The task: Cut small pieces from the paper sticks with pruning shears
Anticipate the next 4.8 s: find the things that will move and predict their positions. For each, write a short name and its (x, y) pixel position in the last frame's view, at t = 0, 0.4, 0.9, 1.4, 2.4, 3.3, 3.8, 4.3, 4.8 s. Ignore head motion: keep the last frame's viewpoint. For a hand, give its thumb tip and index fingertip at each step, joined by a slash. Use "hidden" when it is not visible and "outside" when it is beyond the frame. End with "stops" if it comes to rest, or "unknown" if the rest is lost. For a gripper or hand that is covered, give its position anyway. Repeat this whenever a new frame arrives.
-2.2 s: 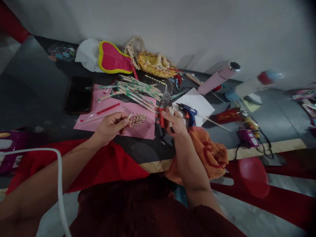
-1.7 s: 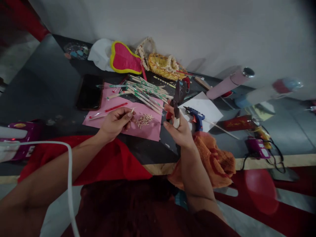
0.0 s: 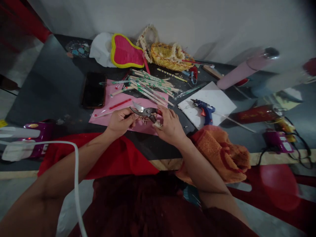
left hand: (140, 115)/(139, 118) (140, 116)/(140, 120) (141, 117)/(141, 121) (142, 119)/(141, 124) (142, 122)/(141, 124) (143, 120)/(143, 123) (142, 120)/(142, 125) stops

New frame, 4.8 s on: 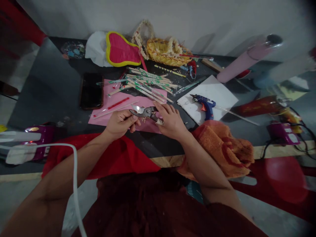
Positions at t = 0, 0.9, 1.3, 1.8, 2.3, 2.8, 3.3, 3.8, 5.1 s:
pruning shears with red and black handles: (147, 113) (147, 112) (147, 112) (146, 113) (147, 114) (146, 124) (149, 111) (148, 116) (162, 100)
left hand: (140, 116)/(139, 122) (139, 117)/(138, 124) (138, 115)/(138, 123) (140, 117)/(139, 124) (140, 120)/(140, 124) (139, 138)/(140, 142) (141, 117)/(140, 121) (142, 123)/(141, 126) (140, 114)/(140, 115)
right hand: (156, 121)/(154, 102) (156, 121)/(153, 104) (157, 120)/(153, 105) (156, 121)/(153, 104) (158, 121)/(152, 105) (156, 128)/(146, 110) (158, 120)/(153, 105) (158, 122)/(152, 105) (162, 111)/(170, 95)

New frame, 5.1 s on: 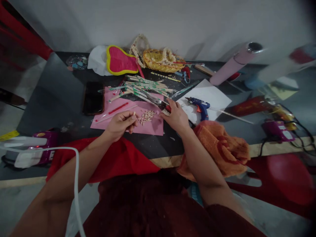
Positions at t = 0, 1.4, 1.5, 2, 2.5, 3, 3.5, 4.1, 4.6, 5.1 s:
pruning shears with red and black handles: (160, 104) hidden hidden (155, 98) stops
short pale paper stick piece: (134, 114) hidden hidden (132, 112) (142, 111) (131, 104) (129, 102) (129, 102) (132, 103) (140, 109)
left hand: (138, 117)/(139, 118) (133, 111)/(134, 116) (133, 111)/(135, 115) (135, 113)/(138, 112) (145, 114)/(144, 111) (136, 106)/(132, 103) (132, 105)/(129, 102) (133, 105)/(130, 102) (135, 105)/(133, 102) (142, 111)/(141, 109)
right hand: (160, 114)/(167, 99) (107, 84)/(108, 86) (107, 82)/(106, 84) (149, 105)/(146, 105) (157, 109)/(150, 108) (158, 110)/(153, 109) (152, 115)/(150, 115) (152, 114)/(150, 114) (150, 118)/(146, 119) (151, 111)/(148, 111)

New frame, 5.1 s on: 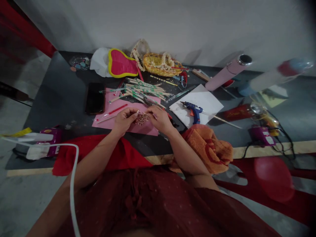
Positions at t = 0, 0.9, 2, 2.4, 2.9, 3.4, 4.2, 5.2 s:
left hand: (139, 114)/(138, 112) (142, 118)/(142, 118) (142, 118)/(141, 114) (140, 118)/(141, 116) stops

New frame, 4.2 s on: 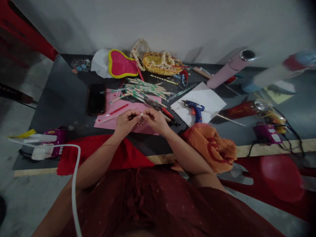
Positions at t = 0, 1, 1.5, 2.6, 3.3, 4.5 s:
pruning shears with red and black handles: (158, 105) (158, 105) (154, 104) (164, 104) (167, 99) (148, 112)
short pale paper stick piece: (141, 115) (142, 115) (135, 109) (133, 109) (132, 107) (132, 110)
left hand: (142, 116)/(141, 115) (142, 117)/(142, 116) (136, 112)/(135, 111) (136, 111)/(133, 111) (134, 109)/(132, 109) (137, 114)/(129, 109)
right hand: (143, 116)/(142, 117) (143, 116)/(143, 116) (152, 112)/(149, 110) (159, 110)/(162, 106) (162, 117)/(160, 109) (156, 122)/(151, 117)

